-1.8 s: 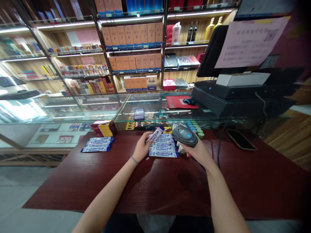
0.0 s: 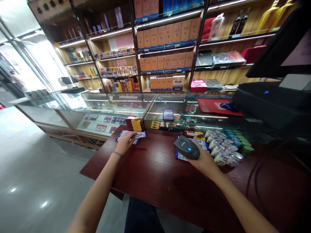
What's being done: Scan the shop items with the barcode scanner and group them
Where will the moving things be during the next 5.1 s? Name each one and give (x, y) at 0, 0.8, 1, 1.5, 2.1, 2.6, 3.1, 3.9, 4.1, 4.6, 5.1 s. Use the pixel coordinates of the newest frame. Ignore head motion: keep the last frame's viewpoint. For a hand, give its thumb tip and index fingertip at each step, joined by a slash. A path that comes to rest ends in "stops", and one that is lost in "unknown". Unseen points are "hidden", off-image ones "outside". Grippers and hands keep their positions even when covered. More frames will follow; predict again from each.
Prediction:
dark gray barcode scanner: (187, 148) (180, 149) (184, 148) (216, 149) (238, 148) (242, 132) (204, 147) (190, 152) (189, 152) (184, 156) (184, 157)
blue and white stick packet: hidden hidden hidden hidden (198, 141) (197, 129) (164, 136) (159, 137) (157, 134) (129, 141) (127, 143)
left hand: (137, 139)/(138, 134) (128, 140)/(133, 136) (137, 137)/(140, 132) (180, 141)/(184, 135) (193, 143)/(199, 139) (192, 133)/(194, 126) (163, 133)/(165, 134) (159, 136)/(160, 135) (158, 134)/(158, 131) (129, 142)/(132, 138) (126, 144)/(130, 141)
right hand: (186, 155)/(186, 144) (181, 157)/(180, 145) (184, 156)/(183, 143) (213, 158)/(212, 142) (236, 158)/(232, 145) (238, 142)/(239, 129) (201, 153)/(201, 141) (191, 160)/(191, 150) (190, 160)/(189, 149) (185, 163)/(185, 154) (185, 164)/(184, 154)

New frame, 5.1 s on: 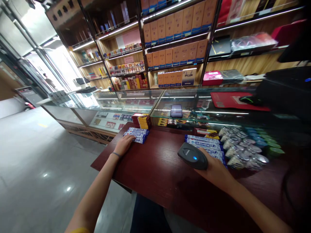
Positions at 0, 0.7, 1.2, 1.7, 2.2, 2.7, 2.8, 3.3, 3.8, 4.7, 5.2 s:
dark gray barcode scanner: (192, 157) (230, 141) (267, 138) (267, 137) (230, 139) (206, 151) (207, 150) (202, 149) (191, 154) (193, 153) (236, 139)
blue and white stick packet: hidden hidden (208, 141) (214, 141) (171, 135) (170, 135) (170, 135) (164, 129) (137, 140) (133, 144) (133, 143)
left hand: (132, 141)/(136, 138) (154, 141)/(161, 137) (204, 147)/(207, 141) (208, 143)/(210, 138) (170, 133)/(170, 133) (169, 133)/(169, 134) (169, 133)/(169, 134) (164, 126)/(163, 126) (135, 143)/(138, 138) (132, 144)/(135, 139) (165, 138)/(169, 131)
right hand: (194, 164)/(193, 154) (227, 151)/(225, 135) (259, 148)/(255, 136) (257, 147)/(256, 137) (225, 149)/(230, 136) (208, 160)/(205, 145) (208, 160)/(206, 144) (201, 158)/(201, 145) (192, 164)/(191, 149) (193, 162)/(193, 149) (230, 148)/(230, 134)

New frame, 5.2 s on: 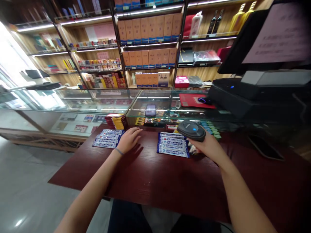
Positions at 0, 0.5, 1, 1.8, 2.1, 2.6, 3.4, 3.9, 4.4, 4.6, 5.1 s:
dark gray barcode scanner: (191, 131) (208, 129) (207, 129) (170, 143) (169, 144) (169, 143) (162, 147) (164, 146) (168, 142) (180, 135) (198, 131)
blue and white stick packet: hidden (176, 135) (176, 136) (143, 133) (144, 133) (144, 133) (114, 131) (115, 132) hidden hidden hidden
left hand: (139, 136)/(143, 130) (171, 135)/(174, 131) (172, 136)/(174, 135) (143, 134)/(145, 134) (144, 134)/(145, 134) (143, 134)/(144, 133) (109, 133)/(114, 129) (110, 132)/(114, 129) (119, 130)/(121, 127) (133, 131)/(135, 126) (168, 137)/(171, 133)
right hand: (188, 138)/(188, 127) (204, 136)/(204, 129) (203, 136)/(204, 129) (171, 152)/(171, 138) (170, 152)/(168, 139) (169, 151)/(169, 140) (162, 154)/(163, 143) (164, 153)/(165, 144) (168, 149)/(170, 138) (180, 144)/(180, 131) (195, 140)/(195, 128)

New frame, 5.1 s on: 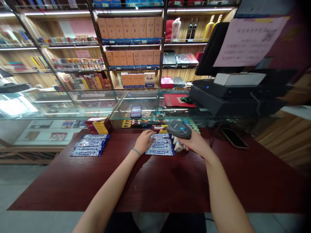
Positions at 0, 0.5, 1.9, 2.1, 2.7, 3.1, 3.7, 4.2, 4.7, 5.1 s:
dark gray barcode scanner: (179, 130) (182, 127) (156, 144) (155, 143) (146, 147) (144, 150) (146, 148) (172, 132) (188, 130) (185, 131)
blue and white stick packet: (160, 135) (162, 135) (130, 136) (130, 137) (98, 128) (95, 139) (97, 138) hidden hidden hidden
left hand: (154, 138)/(156, 133) (160, 137)/(161, 137) (129, 134)/(131, 135) (129, 135)/(131, 135) (97, 133)/(97, 127) (91, 141)/(96, 136) (94, 140)/(100, 135) (133, 135)/(135, 129) (159, 148)/(162, 142) (160, 150)/(161, 148)
right hand: (177, 138)/(176, 127) (181, 137)/(180, 127) (157, 153)/(156, 140) (155, 151)/(156, 140) (148, 156)/(147, 144) (145, 158)/(145, 147) (147, 156)/(147, 144) (168, 140)/(170, 128) (185, 138)/(185, 128) (182, 140)/(182, 129)

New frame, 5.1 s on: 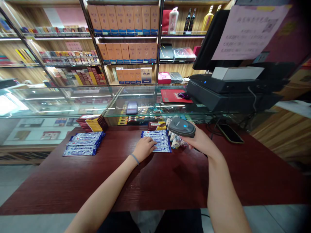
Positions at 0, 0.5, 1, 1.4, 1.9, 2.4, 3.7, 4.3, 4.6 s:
dark gray barcode scanner: (182, 127) (181, 126) (176, 126) (162, 133) (157, 138) (152, 137) (149, 140) (170, 128) (180, 126)
blue and white stick packet: (159, 148) (157, 139) (139, 131) (133, 130) (132, 130) (120, 116) (92, 134) hidden hidden
left hand: (157, 147)/(157, 145) (149, 138)/(152, 138) (137, 129)/(140, 130) (133, 130)/(134, 130) (131, 130)/(134, 129) (116, 125)/(117, 119) (84, 136)/(91, 131) (134, 135)/(136, 131) (154, 145)/(156, 140)
right hand: (179, 136)/(179, 125) (178, 135)/(179, 125) (171, 132)/(175, 127) (161, 140)/(164, 127) (157, 145)/(156, 134) (151, 146)/(152, 134) (148, 147)/(149, 136) (168, 138)/(167, 126) (177, 135)/(178, 128)

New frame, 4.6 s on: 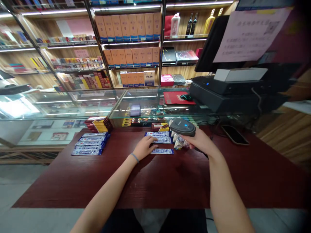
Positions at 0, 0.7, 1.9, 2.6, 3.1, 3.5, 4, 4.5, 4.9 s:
dark gray barcode scanner: (183, 127) (180, 126) (155, 138) (146, 145) (145, 146) (150, 141) (173, 127) (185, 124) (181, 125)
blue and white stick packet: (160, 151) (148, 129) (132, 127) (97, 136) (98, 136) hidden hidden hidden hidden
blue and white stick packet: (160, 142) (160, 142) (160, 142) (160, 142) (160, 142) (160, 142) (160, 142) (160, 142) (153, 129)
left hand: (157, 146)/(159, 141) (145, 133)/(145, 132) (131, 127)/(131, 126) (90, 139)/(94, 135) (90, 141)/(95, 136) (98, 137)/(101, 132) (144, 136)/(146, 131) (160, 144)/(163, 141) (151, 133)/(152, 132)
right hand: (180, 136)/(180, 129) (176, 134)/(178, 128) (154, 146)/(156, 135) (147, 153)/(148, 142) (145, 153)/(147, 144) (150, 148)/(151, 139) (170, 135)/(171, 125) (180, 131)/(182, 125) (176, 131)/(179, 126)

